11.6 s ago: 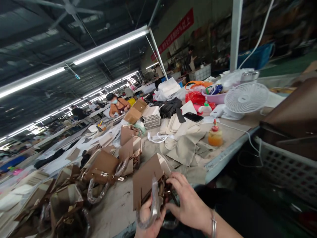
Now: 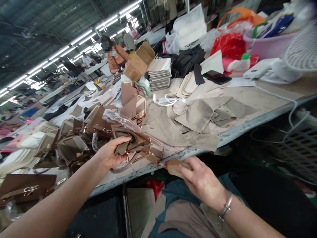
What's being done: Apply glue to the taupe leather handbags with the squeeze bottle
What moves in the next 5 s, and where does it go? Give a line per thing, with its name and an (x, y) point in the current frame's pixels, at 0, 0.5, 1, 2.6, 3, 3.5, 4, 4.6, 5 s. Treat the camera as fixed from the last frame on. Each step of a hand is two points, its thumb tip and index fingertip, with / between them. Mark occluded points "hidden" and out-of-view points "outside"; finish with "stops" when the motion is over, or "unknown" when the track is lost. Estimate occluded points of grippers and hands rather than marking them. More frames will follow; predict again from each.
taupe leather handbag: (138, 145) (137, 146) (135, 149) hidden hidden (137, 150) (150, 149) (146, 153) (151, 145)
glue squeeze bottle with red nozzle: (177, 168) (181, 168) (179, 173) (188, 156) (188, 154) (211, 144) (186, 173) (174, 157) (177, 151)
right hand: (187, 173)/(178, 169) (190, 176)/(182, 174) (188, 176)/(180, 173) (195, 161)/(190, 155) (197, 160)/(191, 154) (217, 146)/(211, 140) (193, 179)/(178, 162) (178, 159)/(173, 150) (182, 154)/(176, 147)

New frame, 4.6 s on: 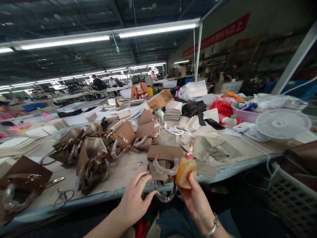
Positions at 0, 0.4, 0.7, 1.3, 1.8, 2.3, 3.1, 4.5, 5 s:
taupe leather handbag: (164, 163) (168, 159) (170, 155) (174, 158) (164, 159) (158, 161) (163, 161) (166, 170) (169, 170)
glue squeeze bottle with red nozzle: (186, 171) (189, 167) (189, 166) (194, 161) (183, 166) (188, 175) (209, 164) (206, 168) (207, 170)
left hand: (154, 189)/(153, 177) (167, 176)/(169, 166) (168, 169)/(176, 162) (167, 159)/(174, 159) (162, 163)/(172, 165) (164, 168)/(167, 162) (164, 145)/(165, 140) (170, 148)/(172, 147) (174, 148)/(174, 147)
right hand: (190, 172)/(185, 166) (193, 169)/(187, 165) (194, 166)/(186, 163) (200, 160)/(189, 159) (191, 165)/(180, 161) (197, 173)/(180, 169) (217, 174)/(210, 164) (213, 177)/(206, 172) (213, 177)/(207, 173)

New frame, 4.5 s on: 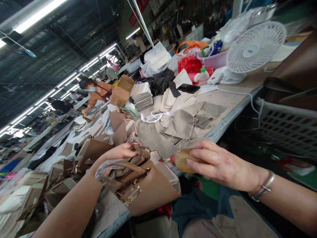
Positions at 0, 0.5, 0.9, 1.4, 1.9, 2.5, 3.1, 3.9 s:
taupe leather handbag: (146, 185) (150, 182) (152, 179) (153, 177) (153, 178) (153, 177) stops
glue squeeze bottle with red nozzle: (186, 161) (190, 158) (186, 150) (185, 145) (189, 155) (189, 153) (192, 161) (191, 150)
left hand: (140, 154)/(145, 148) (145, 151)/(148, 147) (148, 150)/(151, 147) (150, 149)/(153, 145) (150, 148)/(153, 146) (152, 146)/(156, 144) (154, 146)/(156, 143) (155, 145)/(157, 144)
right hand: (197, 170)/(188, 166) (200, 165)/(191, 164) (197, 154)/(186, 154) (197, 147)/(185, 148) (200, 156)/(187, 155) (198, 155)/(187, 154) (198, 164)/(192, 163) (200, 155)/(190, 154)

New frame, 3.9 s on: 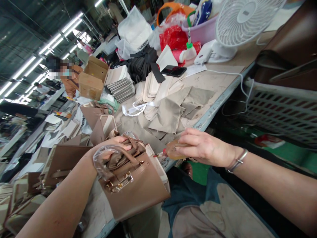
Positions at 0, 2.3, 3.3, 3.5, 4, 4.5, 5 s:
taupe leather handbag: (135, 183) (130, 162) (131, 162) (131, 162) (130, 164) (130, 165) (131, 177)
glue squeeze bottle with red nozzle: (176, 150) (164, 146) (166, 148) (166, 143) (168, 148) (170, 153) (171, 153)
left hand: (135, 147)/(139, 144) (122, 144)/(120, 142) (125, 141)/(124, 139) (125, 141)/(124, 140) (123, 143)/(121, 142) (122, 145)/(121, 142) (116, 175)/(118, 174)
right hand: (186, 154)/(175, 155) (173, 150)/(164, 150) (174, 150)/(163, 151) (175, 144)/(163, 145) (178, 150)/(167, 151) (181, 152)/(170, 152) (182, 153)/(167, 153)

